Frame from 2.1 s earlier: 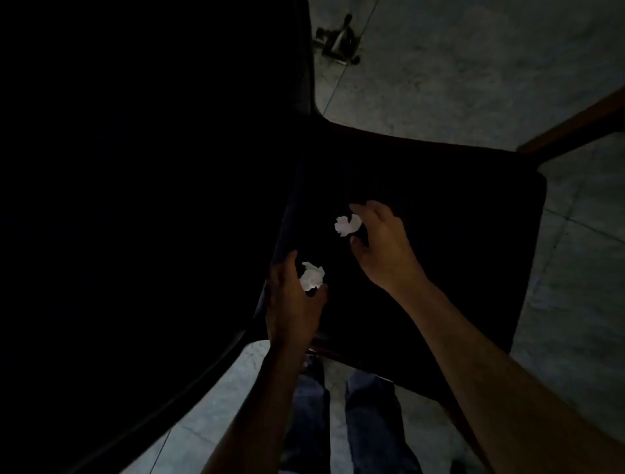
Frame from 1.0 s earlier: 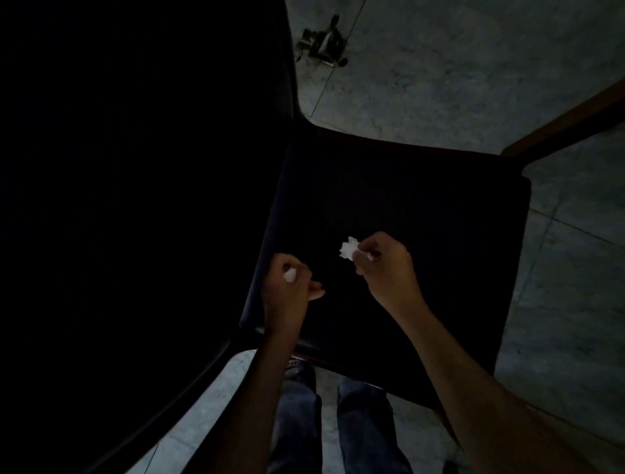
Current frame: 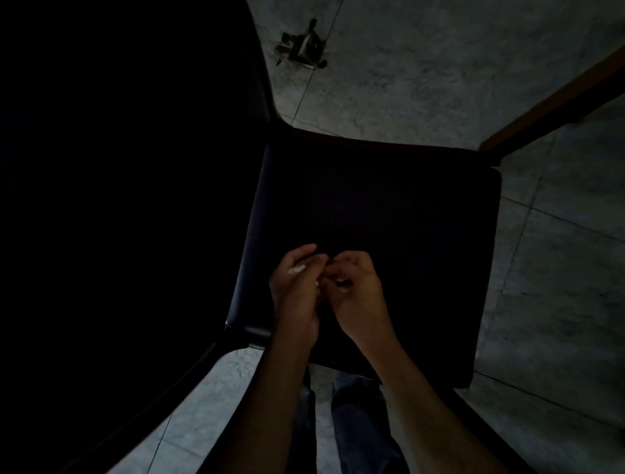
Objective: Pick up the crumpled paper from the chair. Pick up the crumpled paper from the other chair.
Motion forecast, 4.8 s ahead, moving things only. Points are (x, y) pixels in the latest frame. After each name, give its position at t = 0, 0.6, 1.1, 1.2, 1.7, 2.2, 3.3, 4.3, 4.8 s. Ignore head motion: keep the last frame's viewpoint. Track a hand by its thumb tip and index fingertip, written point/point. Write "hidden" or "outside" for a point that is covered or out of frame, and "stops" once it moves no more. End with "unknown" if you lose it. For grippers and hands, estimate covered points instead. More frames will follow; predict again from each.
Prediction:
crumpled white paper: (297, 269) (332, 221) hidden hidden hidden hidden hidden hidden hidden
left hand: (324, 258)/(316, 246) (363, 212)/(339, 177) unknown
right hand: (321, 280)/(317, 275) (409, 234)/(446, 172) unknown

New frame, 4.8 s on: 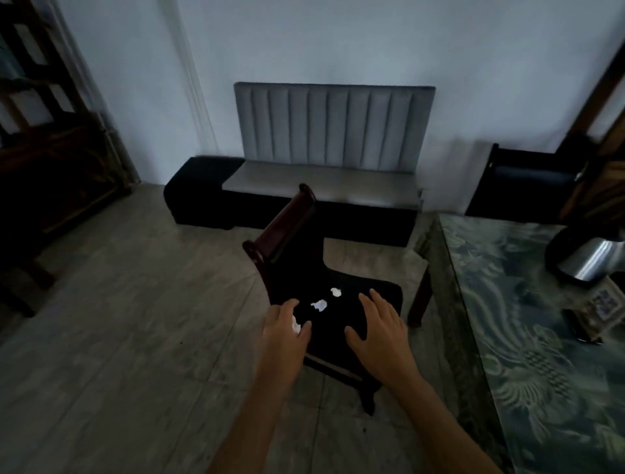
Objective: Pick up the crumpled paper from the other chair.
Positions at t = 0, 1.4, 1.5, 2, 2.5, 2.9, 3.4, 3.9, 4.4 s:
crumpled white paper: (296, 325) (321, 250) (319, 265) (309, 308) (303, 308) (307, 311) (308, 301) (310, 298) (317, 297)
left hand: (308, 323)/(296, 302) (328, 248)/(324, 242) (325, 263)/(321, 257) (317, 307)/(311, 302) (311, 308)/(306, 300) (308, 304)/(308, 303) (315, 293)/(320, 295) (316, 296)/(318, 294) (316, 288)/(322, 292)
right hand: (347, 327)/(363, 293) (350, 248)/(362, 239) (347, 260)/(358, 251) (329, 304)/(335, 293) (319, 307)/(316, 301) (327, 305)/(328, 308) (318, 301)/(316, 302) (334, 295)/(338, 290) (333, 290)/(335, 292)

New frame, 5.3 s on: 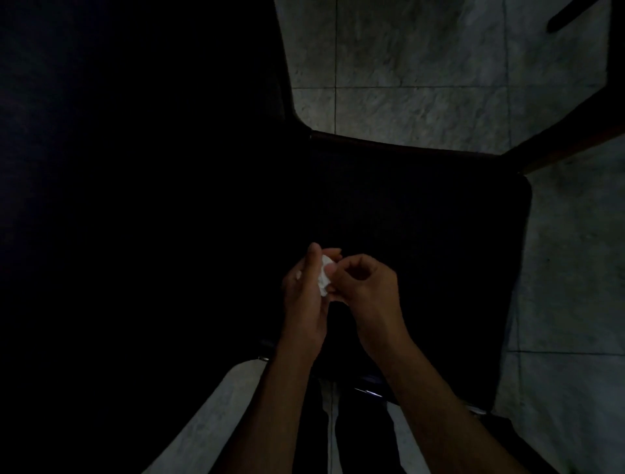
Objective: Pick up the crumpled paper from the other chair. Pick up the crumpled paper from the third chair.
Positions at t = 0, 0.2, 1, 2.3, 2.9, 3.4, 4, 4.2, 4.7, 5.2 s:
crumpled white paper: (321, 279) (308, 275) (348, 267) hidden hidden hidden hidden hidden hidden hidden
left hand: (316, 245)/(339, 250) (333, 248)/(344, 258) (359, 265)/(360, 254) unknown
right hand: (330, 266)/(329, 270) (329, 272)/(323, 276) (440, 264)/(478, 186) unknown

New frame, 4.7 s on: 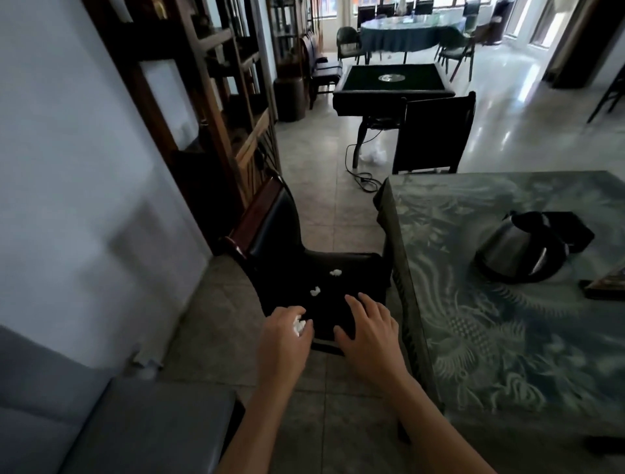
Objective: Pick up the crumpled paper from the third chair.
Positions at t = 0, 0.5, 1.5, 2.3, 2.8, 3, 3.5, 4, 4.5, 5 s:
crumpled white paper: (299, 325) (294, 240) (296, 269) (301, 293) (307, 283) (311, 282) (313, 282) (313, 285) (314, 282) (319, 278)
crumpled white paper: (336, 273) (336, 273) (336, 273) (336, 273) (336, 273) (336, 273) (336, 273) (334, 274) (326, 275) (319, 272)
left hand: (310, 324)/(304, 310) (302, 236)/(298, 231) (302, 266)/(301, 266) (298, 286)/(300, 286) (305, 277)/(308, 278) (310, 276)/(312, 276) (313, 276)/(314, 274) (315, 279)/(313, 277) (315, 276)/(315, 274) (322, 271)/(322, 269)
right hand: (335, 326)/(349, 295) (323, 239)/(336, 222) (319, 267)/(325, 260) (314, 287)/(316, 289) (307, 286)/(308, 284) (309, 283)/(314, 280) (326, 274)/(329, 272) (334, 273)/(336, 272) (326, 274)/(328, 273) (322, 271)/(321, 273)

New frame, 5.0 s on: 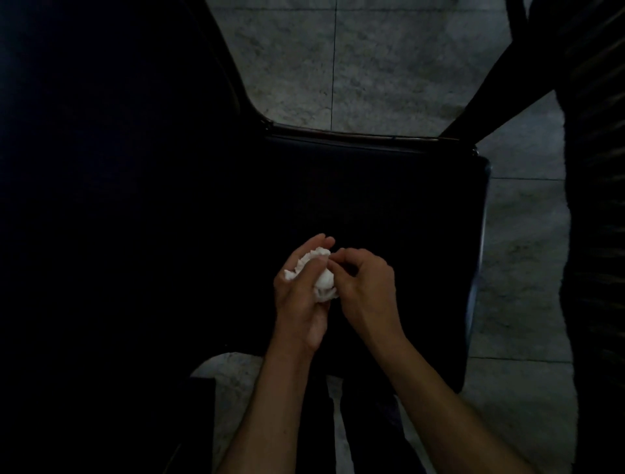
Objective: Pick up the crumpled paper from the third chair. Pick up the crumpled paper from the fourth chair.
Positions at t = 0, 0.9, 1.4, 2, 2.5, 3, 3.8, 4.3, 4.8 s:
crumpled white paper: (317, 276) (288, 260) outside hidden hidden hidden hidden hidden hidden
left hand: (325, 255)/(324, 238) (316, 252)/(315, 248) unknown
right hand: (327, 257)/(322, 260) (320, 291)/(312, 283) (344, 139)/outside unknown

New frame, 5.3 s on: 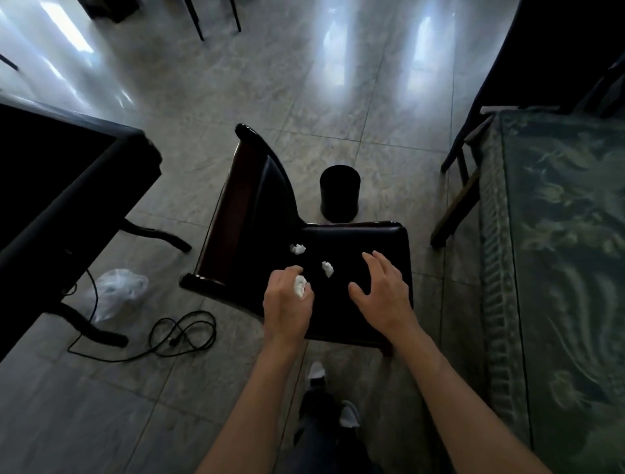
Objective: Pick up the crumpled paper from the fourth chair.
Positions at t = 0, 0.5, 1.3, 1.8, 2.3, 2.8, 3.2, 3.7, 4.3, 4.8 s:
crumpled white paper: (300, 286) (297, 235) (307, 266) (311, 277) (315, 274) (315, 265) (309, 263) (303, 264) stops
left hand: (308, 287)/(301, 268) (303, 234)/(299, 224) (315, 261)/(312, 259) (312, 267)/(311, 267) (314, 263)/(315, 263) (325, 257)/(321, 258) (319, 262)/(316, 254) (308, 260)/(308, 257) (304, 265)/(303, 261) (306, 261)/(304, 260)
right hand: (350, 284)/(367, 253) (339, 232)/(353, 213) (336, 269)/(334, 251) (330, 275)/(325, 264) (323, 267)/(322, 259) (325, 266)/(322, 265) (331, 267)/(328, 259) (317, 249)/(319, 237) (297, 254)/(293, 243) (308, 251)/(309, 249)

